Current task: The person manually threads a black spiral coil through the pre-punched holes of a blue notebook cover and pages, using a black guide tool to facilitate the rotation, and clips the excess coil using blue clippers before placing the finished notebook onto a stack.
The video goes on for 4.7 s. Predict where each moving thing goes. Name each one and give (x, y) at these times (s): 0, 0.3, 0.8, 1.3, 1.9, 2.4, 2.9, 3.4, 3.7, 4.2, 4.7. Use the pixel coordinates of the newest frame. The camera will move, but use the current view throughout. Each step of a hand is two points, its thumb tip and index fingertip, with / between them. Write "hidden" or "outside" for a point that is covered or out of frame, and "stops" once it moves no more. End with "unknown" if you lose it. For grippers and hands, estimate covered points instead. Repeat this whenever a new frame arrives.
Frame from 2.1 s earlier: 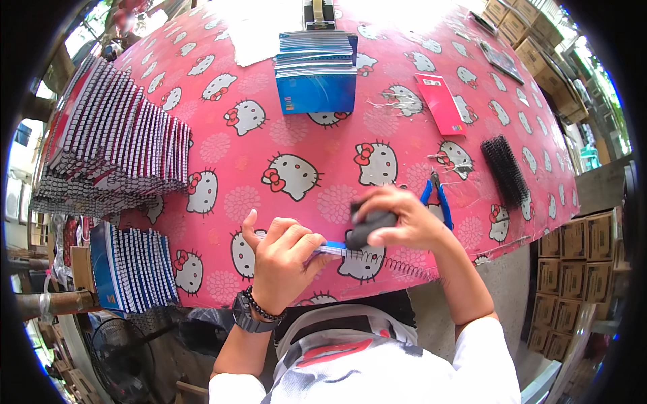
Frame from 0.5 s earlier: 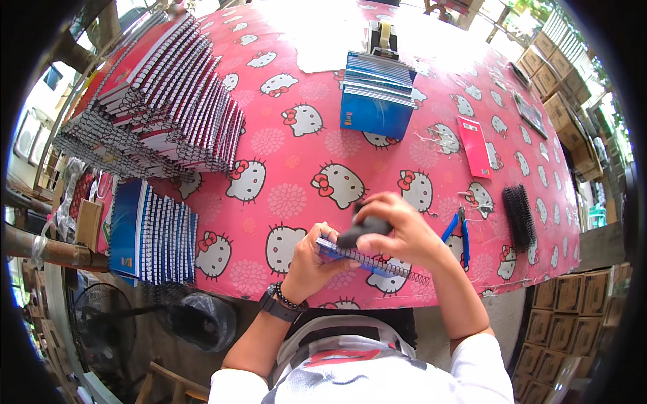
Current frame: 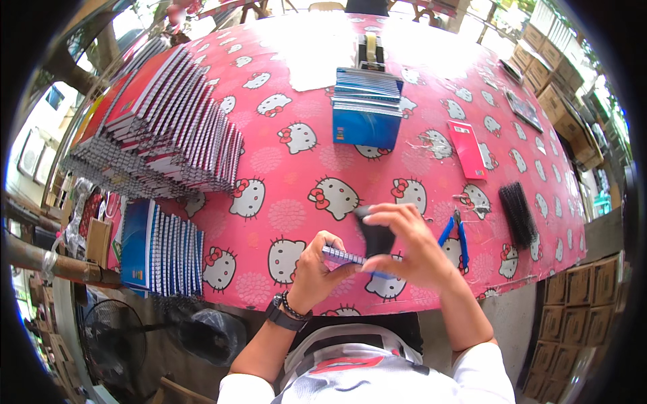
black curved guide tool: (375, 234) (358, 227) (358, 227) (358, 227) (358, 227) (358, 227) (358, 227) (358, 227) (358, 227) (358, 227) (404, 190)
blue notebook: (354, 262) (364, 261) (369, 264) (360, 266) (322, 278) (117, 291) (134, 249) (135, 254) (135, 253) (132, 249) (132, 249)
black spiral coil: (356, 260) (364, 246) (370, 258) (363, 261) (319, 275) (115, 286) (153, 249) (159, 258) (158, 259) (156, 252) hidden
left hand: (356, 265)/(339, 250) (354, 254)/(346, 242) (355, 263)/(353, 250) (348, 267)/(345, 259) (325, 284)/(301, 253) (74, 232)/(88, 229) (87, 283)/(92, 258) (109, 292)/(123, 262) (105, 287)/(124, 256) (140, 353)/(126, 342) (379, 133)/(380, 119)
right hand: (364, 268)/(369, 222) (372, 257)/(369, 239) (360, 270)/(368, 249) (352, 270)/(364, 253) (319, 281)/(313, 267) (355, 258)/(348, 241) (189, 231)/(188, 206) (146, 212)/(158, 197) (143, 218)/(152, 195) (284, 274)/(267, 246) (405, 217)/(412, 188)

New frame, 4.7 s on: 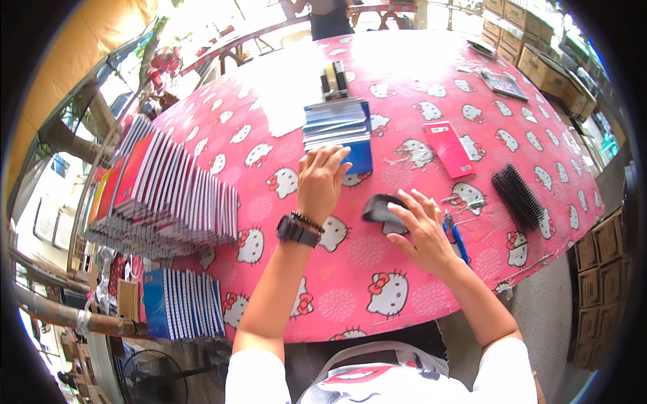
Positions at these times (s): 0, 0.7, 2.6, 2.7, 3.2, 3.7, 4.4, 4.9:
black curved guide tool: (385, 211) (385, 217) (385, 217) (385, 217) (386, 216) (384, 217) (381, 236) (366, 239)
blue notebook: (344, 159) (340, 210) (364, 253) (364, 252) (349, 254) (355, 247) (349, 245) (343, 246)
black spiral coil: hidden hidden (405, 247) (403, 249) (404, 264) (399, 248) (396, 251) (394, 249)
left hand: (348, 164)/(346, 150) (331, 207)/(330, 198) (363, 252)/(363, 246) (362, 249)/(363, 243) (386, 264)/(383, 254) (350, 248)/(338, 241) (358, 248)/(343, 241) (336, 237)/(313, 201)
right hand: (394, 236)/(394, 207) (448, 209)/(448, 201) (401, 254)/(393, 241) (399, 254)/(390, 230) (402, 240)/(377, 203) (379, 234)/(378, 206) (377, 239)/(373, 228) (377, 251)/(358, 233)

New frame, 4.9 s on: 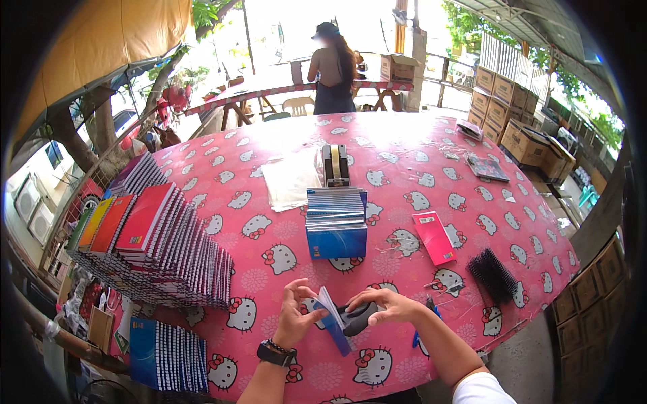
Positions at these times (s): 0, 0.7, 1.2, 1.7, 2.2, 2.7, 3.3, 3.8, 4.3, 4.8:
black curved guide tool: (357, 317) (362, 303) (360, 303) (355, 298) (349, 299) (370, 283) stops
blue notebook: (332, 321) (337, 312) (345, 317) (350, 318) (353, 320) (362, 323) (367, 329) (354, 334) (113, 368) (144, 345)
black spiral coil: (383, 327) (381, 325) (379, 324) (375, 321) (367, 319) (362, 311) (358, 309) (344, 306) (95, 350) (160, 344)
left hand: (328, 313)/(308, 279) (322, 304)/(318, 294) (329, 310)/(327, 301) (333, 311)/(330, 304) (334, 313)/(331, 306) (345, 310)/(345, 304) (350, 306)/(346, 304) (330, 306)/(326, 302) (76, 377)/(74, 364) (169, 358)/(150, 346)
right hand: (368, 328)/(348, 311) (367, 314)/(358, 298) (369, 308)/(357, 298) (358, 307)/(351, 293) (352, 312)/(347, 293) (354, 314)/(352, 299) (352, 311)/(357, 299) (347, 310)/(342, 284) (356, 300)/(353, 291) (359, 304)/(356, 296)

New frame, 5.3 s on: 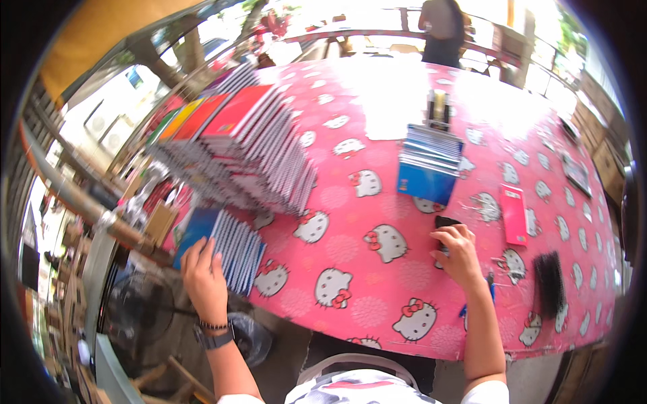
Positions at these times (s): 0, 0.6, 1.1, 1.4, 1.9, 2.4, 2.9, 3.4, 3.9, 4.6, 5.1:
black curved guide tool: (448, 230) (451, 226) (456, 231) (456, 231) (456, 231) (456, 231) (456, 231) (456, 231) (445, 232) (445, 240) (438, 240)
blue notebook: (426, 184) (426, 183) (420, 230) (422, 232) (411, 225) (412, 228) (411, 229) (402, 230) (405, 236) (410, 244) (409, 244)
black spiral coil: hidden hidden hidden (530, 270) (508, 247) (462, 237) (453, 242) (459, 264) (446, 270) (450, 271) (440, 266)
left hand: (215, 255)/(209, 239) (429, 178)/(433, 168) (415, 229)/(420, 219) (417, 231)/(427, 225) (418, 225)/(426, 222) (424, 231)/(429, 230) (422, 233)/(428, 229) (436, 252)/(437, 243) (431, 254)/(432, 245) (414, 248)/(412, 238) (415, 250)/(425, 216)
right hand: (435, 252)/(435, 235) (446, 235)/(446, 226) (536, 278)/(543, 274) (524, 273)/(532, 268) (500, 244)/(497, 232) (453, 241)/(456, 229) (453, 245)/(453, 230) (455, 238)/(461, 217) (436, 251)/(447, 222) (444, 247)/(443, 237) (436, 247)/(434, 235)

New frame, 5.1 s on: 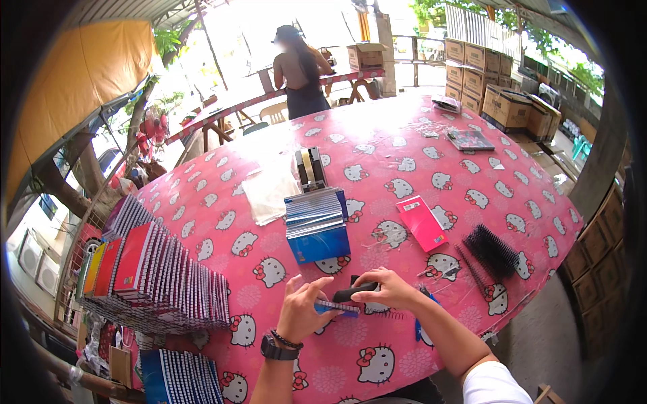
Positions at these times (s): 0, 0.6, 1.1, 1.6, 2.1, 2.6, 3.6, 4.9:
black curved guide tool: (356, 291) (353, 293) (352, 292) (357, 279) (359, 272) (359, 272) (359, 272) (355, 279)
blue notebook: (332, 308) (335, 309) (342, 308) (347, 309) (363, 308) (368, 314) (163, 379) (154, 378)
black spiral coil: (369, 312) (366, 312) (361, 308) (353, 302) (361, 289) (367, 293) (172, 380) (165, 378)
left hand: (340, 310)/(332, 279) (315, 308)/(310, 293) (318, 305)/(318, 290) (318, 304)/(321, 288) (349, 293)/(347, 284) (354, 296)/(352, 292) (158, 341)/(161, 340) (324, 234)/(323, 223)
right hand: (354, 301)/(350, 289) (358, 294)/(349, 290) (354, 299)/(344, 291) (353, 295)/(356, 267) (355, 294)/(356, 278) (358, 300)/(363, 287) (357, 293)/(354, 289) (367, 277)/(363, 272)

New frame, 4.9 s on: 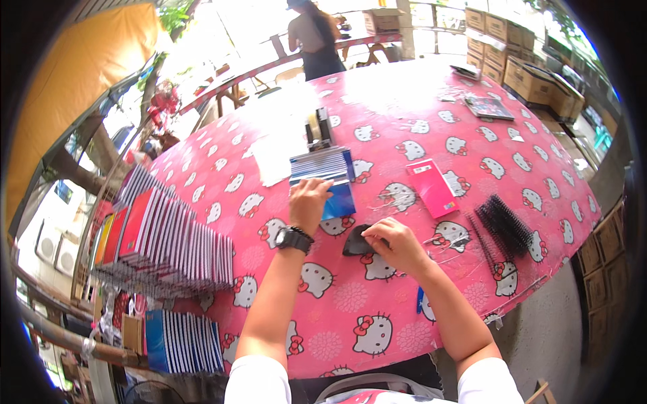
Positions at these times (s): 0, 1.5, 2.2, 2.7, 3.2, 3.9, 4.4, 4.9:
black curved guide tool: (359, 241) (354, 243) (354, 243) (366, 241) (359, 248) (353, 258) (344, 250) (334, 257)
blue notebook: (332, 201) (321, 274) (324, 276) (313, 275) (316, 278) (332, 277) (326, 267) (338, 271)
black spiral coil: hidden (371, 259) (363, 266) (369, 273) (384, 281) (368, 280) (352, 268) (351, 273)
left hand: (331, 195)/(330, 183) (326, 272)/(329, 266) (328, 274)/(330, 266) (350, 279)/(344, 268) (341, 282)/(337, 272) (335, 279)/(328, 268) (330, 269)/(301, 232) (334, 271)/(318, 255)
right hand: (371, 241)/(367, 235) (363, 265)/(354, 254) (364, 274)/(353, 262) (372, 242)/(364, 230) (364, 271)/(350, 245) (354, 265)/(348, 260) (341, 252)/(336, 252) (338, 247)/(333, 247)

